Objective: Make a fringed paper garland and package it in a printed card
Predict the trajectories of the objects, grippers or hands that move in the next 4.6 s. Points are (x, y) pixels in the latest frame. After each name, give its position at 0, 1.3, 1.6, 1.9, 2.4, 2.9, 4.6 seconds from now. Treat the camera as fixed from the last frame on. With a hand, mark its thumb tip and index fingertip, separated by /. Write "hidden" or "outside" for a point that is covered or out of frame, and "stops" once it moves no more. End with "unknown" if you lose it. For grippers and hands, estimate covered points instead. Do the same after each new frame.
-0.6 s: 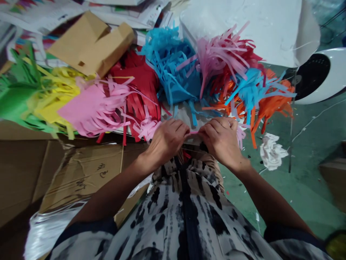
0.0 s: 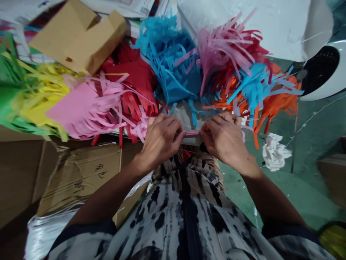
pink fringed tissue paper tassel: (192, 134) (179, 170) (169, 206) (160, 228) outside (131, 251) (83, 157)
left hand: (185, 132)/(179, 134) (179, 162)/(184, 156) (177, 174)/(181, 170) (181, 187)/(178, 184) (168, 180)/(164, 176) (121, 164)/(121, 160) (133, 138)/(138, 139)
right hand: (203, 130)/(204, 134) (190, 152)/(185, 151) (194, 165)/(183, 169) (187, 172)/(180, 178) (173, 172)/(174, 173) (183, 170)/(171, 164) unknown

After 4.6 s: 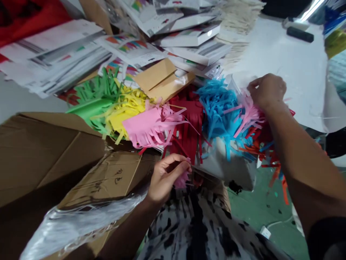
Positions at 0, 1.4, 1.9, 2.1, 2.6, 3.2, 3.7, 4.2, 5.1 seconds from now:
pink fringed tissue paper tassel: (183, 176) (187, 190) (188, 187) (195, 191) (203, 181) (259, 98) (252, 107) stops
yellow fringed tissue paper sheet: (124, 110) (124, 110) (124, 110) (124, 110) (124, 110) (124, 110) (130, 107) stops
left hand: (189, 162)/(189, 163) (209, 198)/(208, 195) (209, 195)/(204, 189) (215, 200)/(214, 197) (209, 193)/(205, 196) (118, 130)/(123, 122) (124, 121)/(132, 122) (125, 115)/(125, 116) (127, 117)/(132, 118)

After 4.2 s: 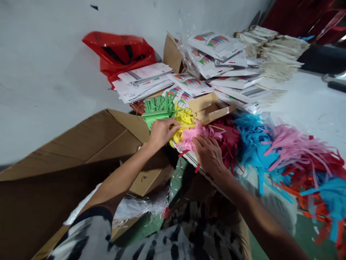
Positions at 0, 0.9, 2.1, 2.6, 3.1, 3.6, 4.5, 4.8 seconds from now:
yellow fringed tissue paper sheet: (183, 121) (182, 121) (180, 108) (181, 87) (191, 129) (190, 127) (242, 211) outside
left hand: (178, 126)/(178, 126) (179, 127)/(181, 129) (179, 87)/(173, 90) (177, 51)/(165, 61) (193, 87)/(188, 94) (201, 112)/(189, 116) (249, 222)/(235, 210) outside
right hand: (197, 147)/(193, 139) (196, 148)/(193, 140) (196, 147)/(192, 142) (196, 149)/(193, 143) (196, 151)/(192, 146) (197, 152)/(197, 156) (302, 252)/(295, 193) outside/(270, 259)

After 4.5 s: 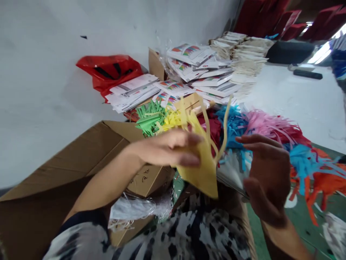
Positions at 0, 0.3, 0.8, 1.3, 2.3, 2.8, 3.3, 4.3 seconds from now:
yellow fringed tissue paper sheet: (199, 160) (237, 245) (265, 231) (243, 180) (242, 186) (248, 178) (248, 178) (267, 169)
left hand: (200, 163)/(196, 161) (239, 245)/(228, 232) (227, 226)/(227, 229) (229, 181)/(236, 155) (234, 189)/(246, 187) (243, 190)/(249, 187) (239, 178)/(235, 180) (259, 175)/(273, 178)
right hand: (236, 177)/(232, 145) (248, 241)/(232, 199) (276, 216)/(277, 213) (255, 175)/(254, 168) (236, 153)/(239, 147) (255, 201)/(251, 186) (266, 190)/(265, 194) (293, 198)/(290, 187)

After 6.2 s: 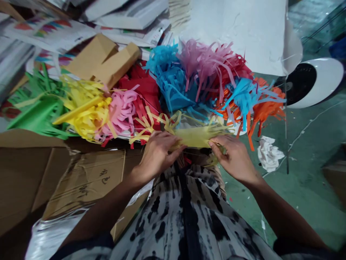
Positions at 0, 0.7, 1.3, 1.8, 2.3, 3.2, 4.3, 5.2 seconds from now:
yellow fringed tissue paper sheet: (194, 136) (187, 135) (187, 136) (195, 135) (194, 135) (194, 135) (190, 137) (183, 138)
left hand: (183, 146)/(183, 144) (175, 137)/(173, 129) (175, 135)/(173, 129) (180, 142)/(192, 140) (180, 148)/(192, 143) (186, 146)/(192, 141) (177, 137)/(179, 132) (157, 146)/(167, 145)
right hand: (210, 143)/(209, 144) (199, 130)/(207, 137) (200, 129)/(207, 136) (213, 128)/(216, 128) (207, 146)/(200, 137) (201, 143)/(197, 141) (204, 133)/(209, 134) (204, 143)/(197, 139)

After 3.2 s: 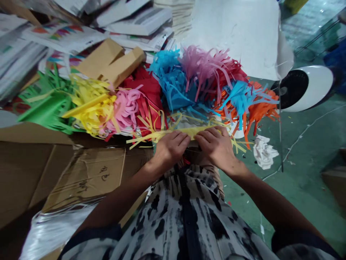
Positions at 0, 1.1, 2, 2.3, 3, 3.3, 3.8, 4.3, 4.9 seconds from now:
yellow fringed tissue paper sheet: (192, 133) (189, 135) (182, 135) (191, 134) (193, 132) (189, 133) (189, 132) (195, 132) (192, 140)
left hand: (185, 142)/(191, 139) (177, 134)/(179, 130) (157, 141)/(168, 140) (184, 141)/(187, 139) (185, 136)/(187, 135) (177, 133)/(175, 135) (178, 131)/(176, 132) (177, 140)/(187, 136) (187, 143)/(188, 142)
right hand: (200, 140)/(196, 138) (202, 131)/(207, 133) (202, 140)/(196, 136) (202, 138)/(197, 136) (202, 133)/(202, 134) (203, 130)/(206, 133) (203, 129)/(207, 130) unknown

